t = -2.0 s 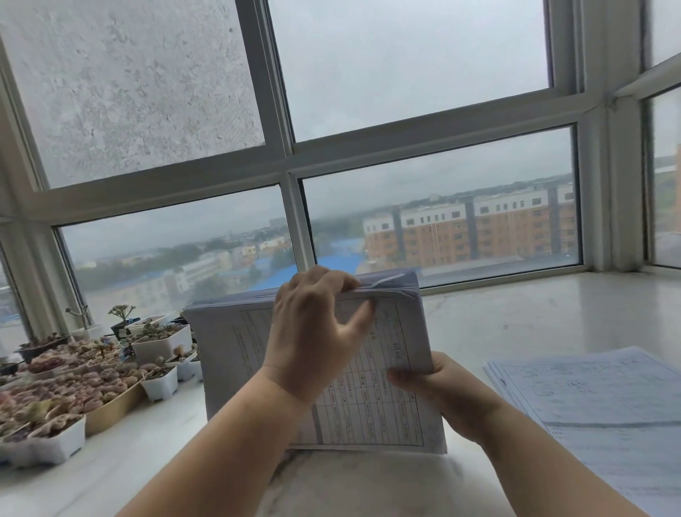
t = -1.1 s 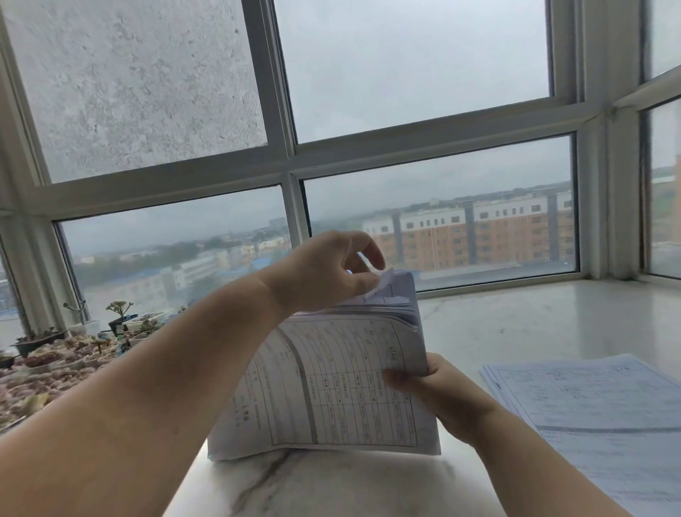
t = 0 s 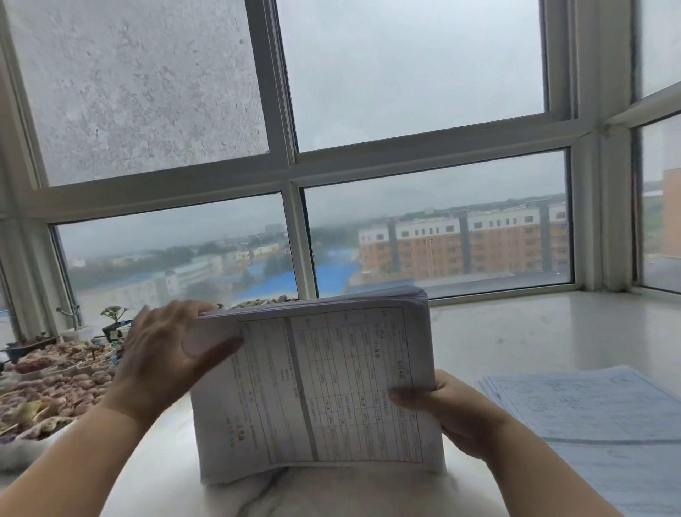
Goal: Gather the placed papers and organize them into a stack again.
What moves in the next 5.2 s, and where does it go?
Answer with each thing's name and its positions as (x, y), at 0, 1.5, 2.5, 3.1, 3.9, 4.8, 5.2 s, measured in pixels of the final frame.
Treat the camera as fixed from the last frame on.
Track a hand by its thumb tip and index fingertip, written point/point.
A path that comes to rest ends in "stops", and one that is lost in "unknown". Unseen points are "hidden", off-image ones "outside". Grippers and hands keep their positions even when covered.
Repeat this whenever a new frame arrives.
thick stack of printed forms: (317, 386) (311, 372) (326, 386) (337, 432) (390, 457) (395, 446) (391, 442)
left hand: (240, 342)/(218, 310) (224, 372)/(225, 358) (247, 415)/(239, 388) (252, 437)/(251, 422) (337, 359)/(351, 339) outside (459, 504)/outside
right hand: (391, 397)/(375, 387) (402, 339)/(401, 336) (411, 381)/(405, 369) (422, 410)/(414, 414) outside outside outside

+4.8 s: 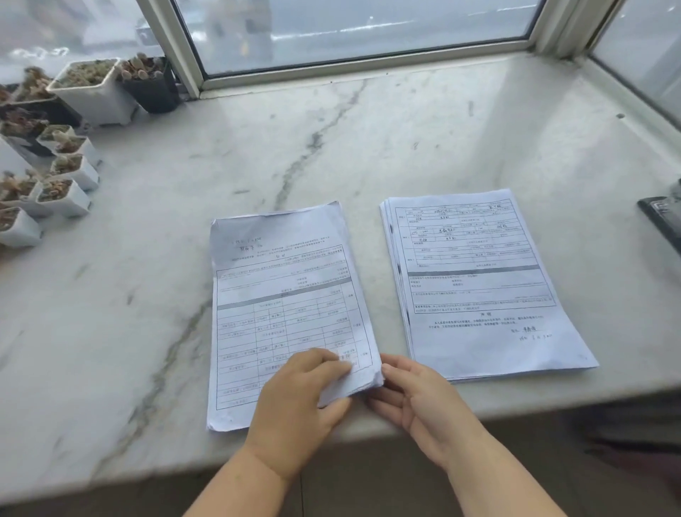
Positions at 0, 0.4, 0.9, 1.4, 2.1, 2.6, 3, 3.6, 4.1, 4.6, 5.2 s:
thick stack of printed forms: (289, 311) (286, 308) (284, 307) (285, 308) (241, 262) (198, 157) (205, 175) (214, 199) (221, 205) (255, 269) (243, 255)
left hand: (350, 401)/(354, 374) (329, 368)/(319, 385) (309, 356)/(319, 347) (317, 379)/(336, 370) (259, 214)/(258, 209) (126, 141)/(122, 118) unknown
right hand: (375, 367)/(358, 357) (377, 362)/(363, 357) (372, 376)/(365, 361) (362, 381)/(357, 352) (351, 215)/(358, 218) (272, 208)/(279, 189) unknown

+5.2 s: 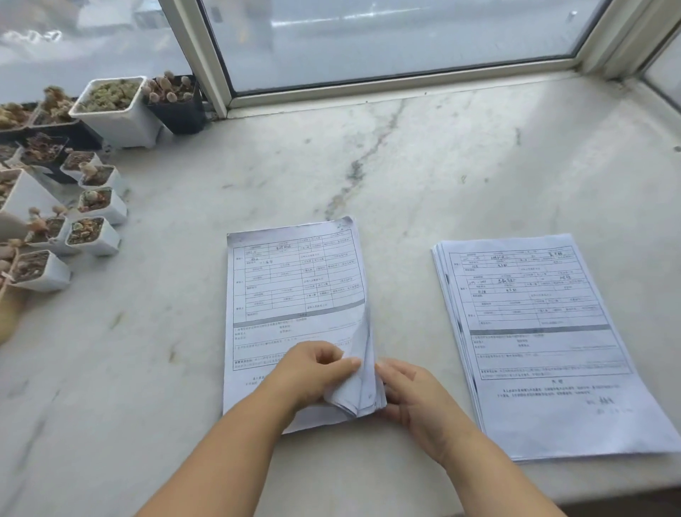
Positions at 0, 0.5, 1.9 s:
left hand: (361, 361)/(350, 371) (341, 357)/(339, 349) (345, 369)/(345, 357)
right hand: (371, 365)/(354, 369) (385, 411)/(360, 367) (381, 394)/(360, 370)

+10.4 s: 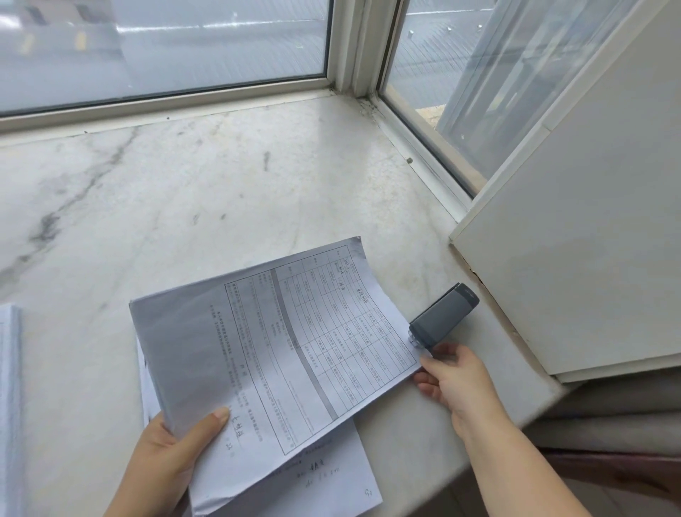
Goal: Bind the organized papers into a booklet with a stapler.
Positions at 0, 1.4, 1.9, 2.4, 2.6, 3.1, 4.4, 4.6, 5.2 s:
thick stack of printed forms: (279, 360) (265, 354) (273, 310) (266, 300) (244, 308) (183, 192) outside stops
thin stack of printed forms: (319, 474) (319, 474) (319, 474) (319, 474) (319, 474) (319, 474) outside hidden hidden
left hand: (226, 417)/(234, 394) (231, 414)/(236, 391) (233, 410)/(237, 400) (233, 407)/(235, 391) (217, 404)/(226, 384) (166, 265)/(169, 252) outside/(132, 504) outside outside
right hand: (418, 353)/(427, 349) (399, 266)/(400, 259) (397, 275)/(398, 265) (389, 277)/(395, 280) (460, 239)/(445, 236) (333, 399)/(327, 369) (287, 465)/(276, 448) (225, 451)/(207, 418) (176, 436)/(163, 404)

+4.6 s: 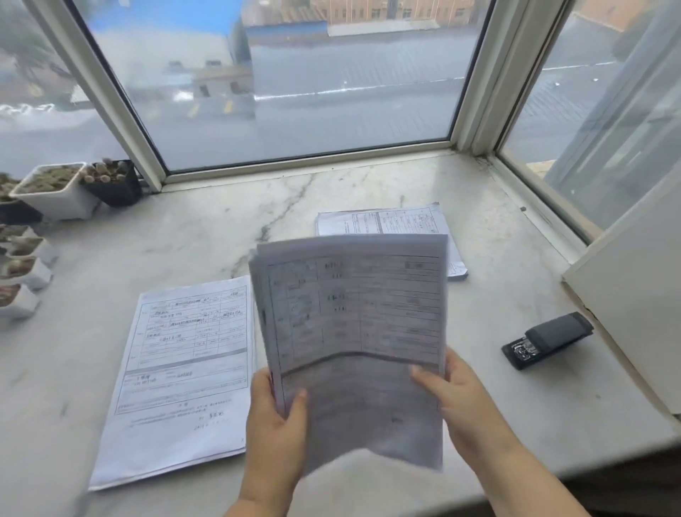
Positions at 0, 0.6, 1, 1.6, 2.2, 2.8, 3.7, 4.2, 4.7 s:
thin stack of printed forms: (356, 357) (347, 318) (391, 339) (368, 411) (284, 409) (265, 396) (188, 301) (169, 288) (189, 311)
stack of printed forms: (183, 373) (183, 373) (183, 373) (174, 372) (181, 378) (265, 394) (212, 315) (196, 301) (212, 321)
left hand: (304, 383)/(296, 366) (273, 339)/(271, 333) (253, 451)/(230, 392) (186, 443)/(203, 423) (193, 453)/(213, 402) (220, 425)/(206, 379) (175, 350)/(144, 326) (164, 343)/(140, 319) (154, 359)/(140, 329)
right hand: (407, 371)/(398, 348) (379, 354)/(373, 334) (416, 372)/(405, 365) (404, 439)/(391, 425) (311, 413)/(295, 395) (296, 402)/(297, 385) (244, 339)/(245, 314) (242, 322)/(243, 311) (255, 338)/(257, 319)

